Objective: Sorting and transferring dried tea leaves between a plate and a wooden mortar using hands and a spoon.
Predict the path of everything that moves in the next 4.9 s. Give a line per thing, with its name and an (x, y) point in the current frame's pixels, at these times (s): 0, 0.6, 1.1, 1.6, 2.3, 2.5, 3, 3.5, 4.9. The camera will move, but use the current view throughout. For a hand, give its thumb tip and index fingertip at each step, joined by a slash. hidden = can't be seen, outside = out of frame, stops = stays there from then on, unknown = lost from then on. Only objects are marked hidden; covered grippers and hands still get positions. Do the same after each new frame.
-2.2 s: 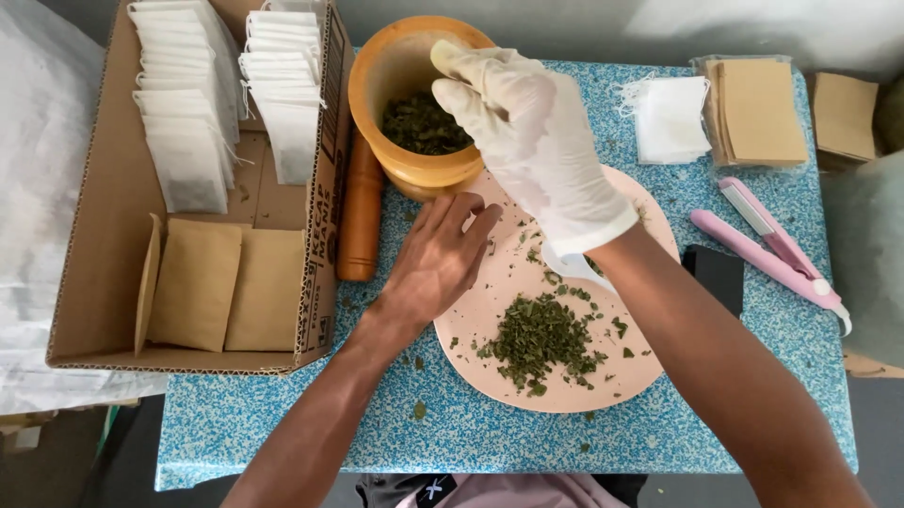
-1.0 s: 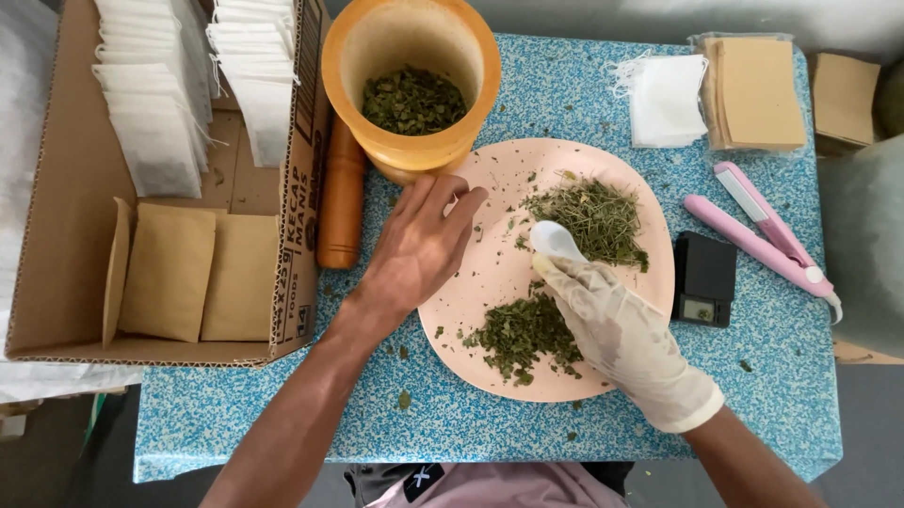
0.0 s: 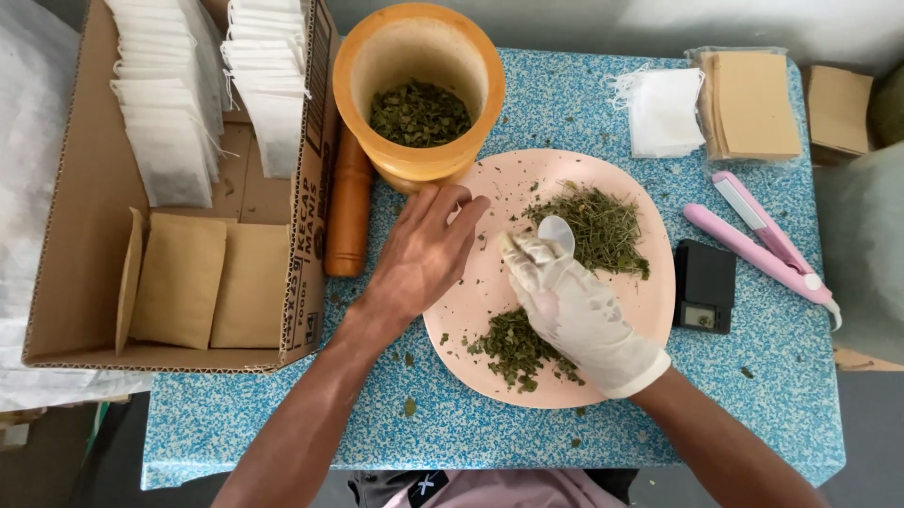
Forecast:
white plastic spoon: (558, 237) (559, 245) (584, 268) stops
pinch of dried tea leaves: hidden hidden (526, 323) (536, 319) (574, 250) (539, 142) hidden hidden hidden
right hand: (475, 298)/(465, 238) (474, 310)/(456, 238) (536, 364)/(492, 316) (548, 324)/(532, 303) (568, 231)/(553, 220) (548, 135)/(533, 120) (395, 117)/(395, 79) (499, 169)/(484, 155) (577, 313)/(548, 299)

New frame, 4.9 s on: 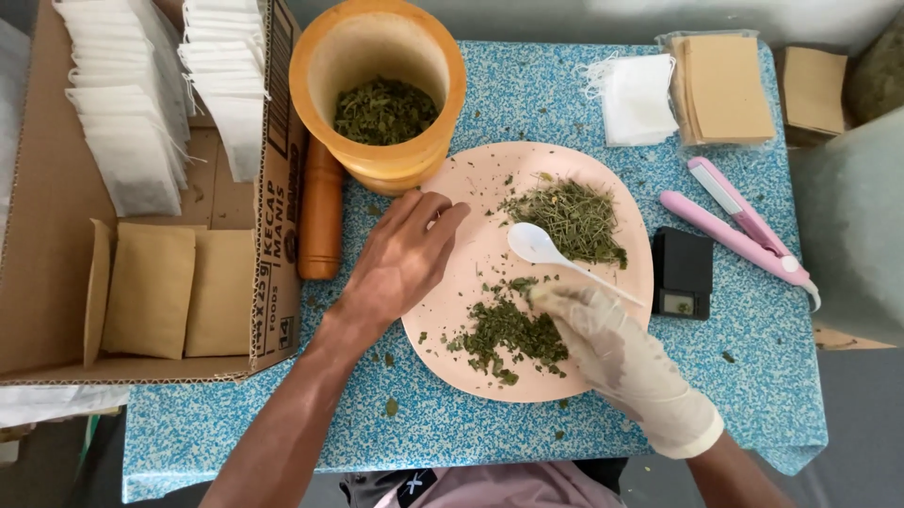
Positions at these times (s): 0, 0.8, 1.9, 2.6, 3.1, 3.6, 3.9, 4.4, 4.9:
pinch of dried tea leaves: hidden hidden hidden hidden (519, 304) (531, 321) (534, 309) (514, 125) hidden
left hand: (447, 221)/(464, 213) (447, 221)/(464, 208) (448, 220)/(465, 212) (447, 219)/(464, 210) (447, 220)/(464, 209) (448, 219)/(466, 212) (448, 219)/(466, 215) (476, 235)/(470, 212) (472, 238)/(473, 187)
right hand: (554, 303)/(527, 290) (478, 356)/(456, 322) (570, 342)/(537, 299) (530, 360)/(518, 296) (526, 352)/(498, 304) (517, 315)/(512, 308) (531, 318)/(536, 291) (526, 117)/(512, 112) (392, 86)/(378, 42)

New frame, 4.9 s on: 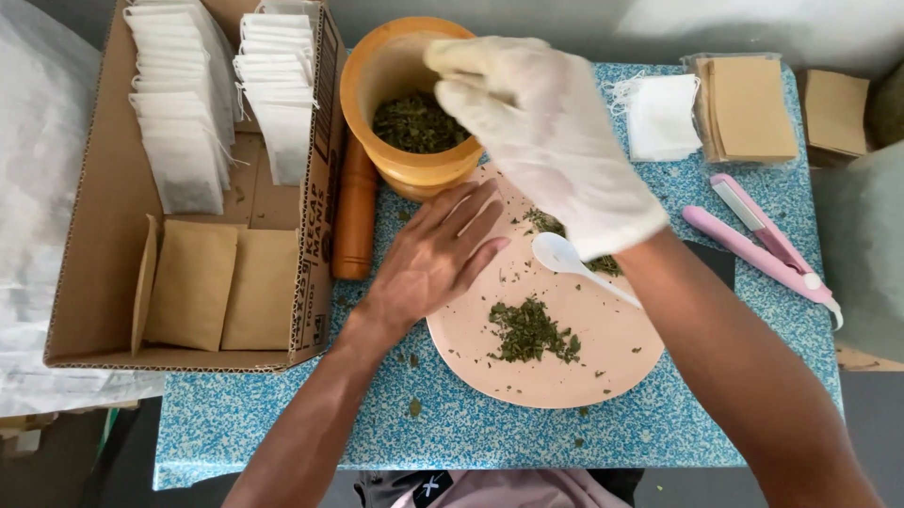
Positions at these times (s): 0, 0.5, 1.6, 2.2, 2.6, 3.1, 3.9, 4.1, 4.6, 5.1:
pinch of dried tea leaves: hidden hidden hidden hidden hidden (541, 335) (527, 342) (539, 334) (559, 252) hidden
left hand: (503, 248)/(505, 200) (506, 256)/(514, 213) (503, 249)/(499, 217) (500, 246)/(496, 217) (500, 245)/(498, 218) (498, 241)/(494, 220) stops
right hand: (446, 105)/(433, 65) (528, 332)/(503, 297) (526, 358)/(505, 332) (564, 337)/(545, 297) (555, 341)/(541, 305) (546, 362)/(543, 304) (569, 363)/(526, 338) (536, 331)/(524, 325) (560, 252)/(545, 242) (422, 100)/(406, 60)

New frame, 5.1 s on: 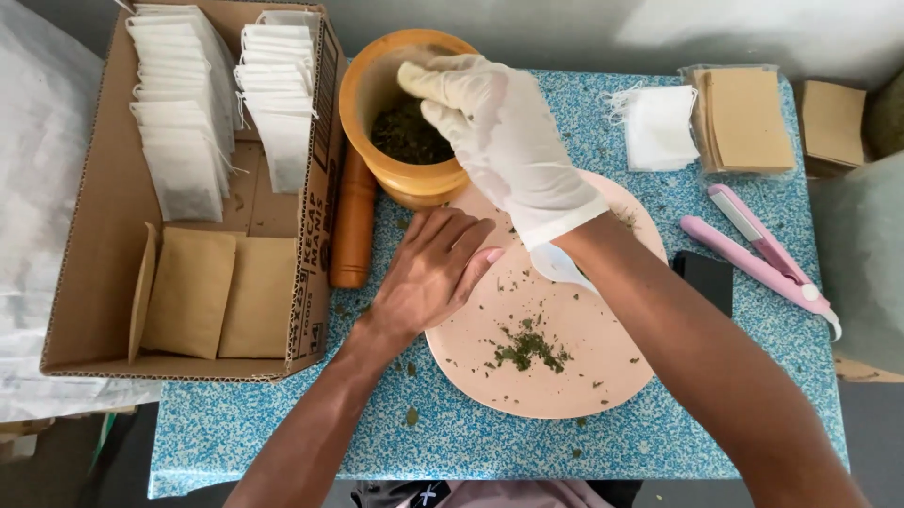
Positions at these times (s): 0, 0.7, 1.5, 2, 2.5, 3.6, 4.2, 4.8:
pinch of dried tea leaves: hidden hidden (519, 353) (562, 274) (449, 108) hidden hidden hidden
left hand: (498, 253)/(489, 230) (499, 254)/(497, 228) (501, 253)/(493, 229) (500, 255)/(497, 230) (498, 253)/(489, 229) (489, 241)/(492, 235) (491, 242)/(492, 238) (518, 271)/(536, 261)
right hand: (421, 111)/(406, 72) (556, 340)/(528, 294) (554, 386)/(510, 358) (556, 278)/(542, 270) (462, 99)/(443, 77) (562, 333)/(544, 317) (565, 355)/(553, 347) (586, 325)/(566, 372)

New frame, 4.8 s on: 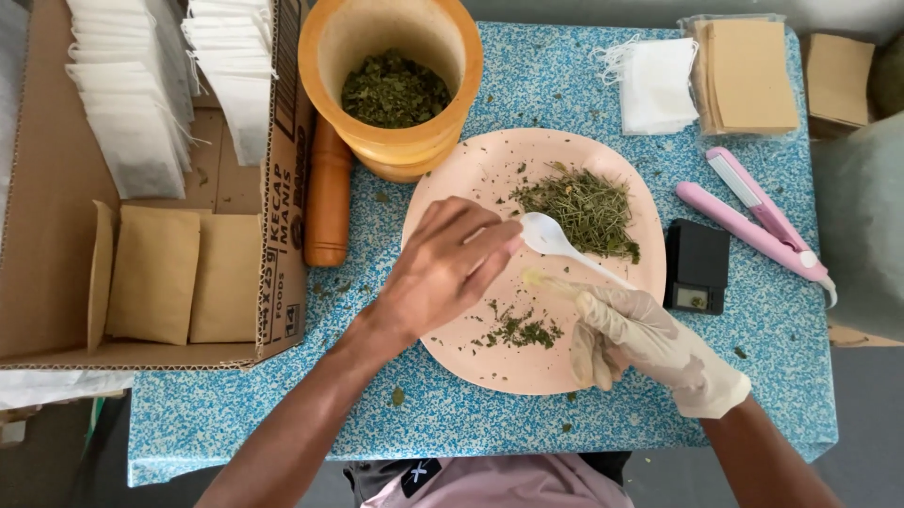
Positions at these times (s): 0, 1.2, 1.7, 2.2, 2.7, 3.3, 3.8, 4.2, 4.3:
left hand: (504, 243)/(522, 232) (530, 264)/(542, 266) (523, 268)/(538, 262) (523, 280)/(540, 282) (534, 290)/(552, 287) (534, 299)/(561, 287) (526, 297)/(538, 301) (524, 282)/(538, 276) (521, 272)/(537, 261)
right hand: (575, 298)/(554, 347) (589, 262)/(527, 305) (591, 269)/(527, 264) (598, 277)/(530, 281) (562, 261)/(585, 332) (560, 280)/(551, 311) (561, 290)/(571, 338) (551, 313)/(548, 304) (550, 315)/(544, 303)

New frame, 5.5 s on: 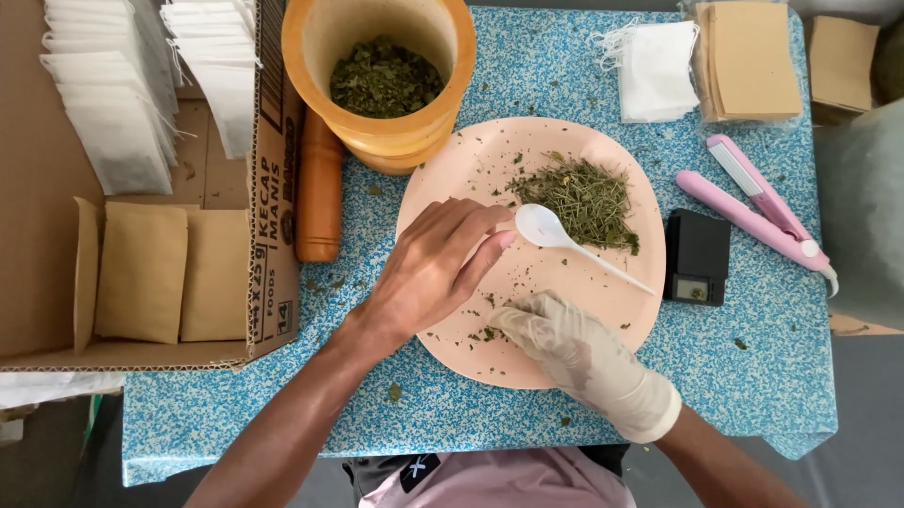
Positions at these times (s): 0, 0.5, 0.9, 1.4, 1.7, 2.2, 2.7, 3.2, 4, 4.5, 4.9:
pinch of dried tea leaves: (501, 325) (491, 333) (546, 280) (431, 31) hidden hidden hidden hidden hidden hidden hidden
left hand: (509, 238)/(516, 219) (500, 239)/(503, 212) (487, 226)/(490, 205) (469, 213)/(472, 200) (465, 207)/(469, 191) (452, 200)/(471, 190) (459, 205)/(469, 196) (466, 193)/(475, 184) (432, 139)/(369, 85) (430, 135)/(388, 94) (419, 136)/(396, 100)
right hand: (508, 327)/(499, 324) (520, 358)/(472, 328) (514, 288)/(507, 278) (406, 55)/(387, 17) (426, 34)/(422, 35) (618, 240)/(612, 220) (664, 200)/(659, 177) (674, 186)/(667, 168) (667, 297)/(690, 287) (629, 320)/(664, 297) (649, 314)/(655, 301)

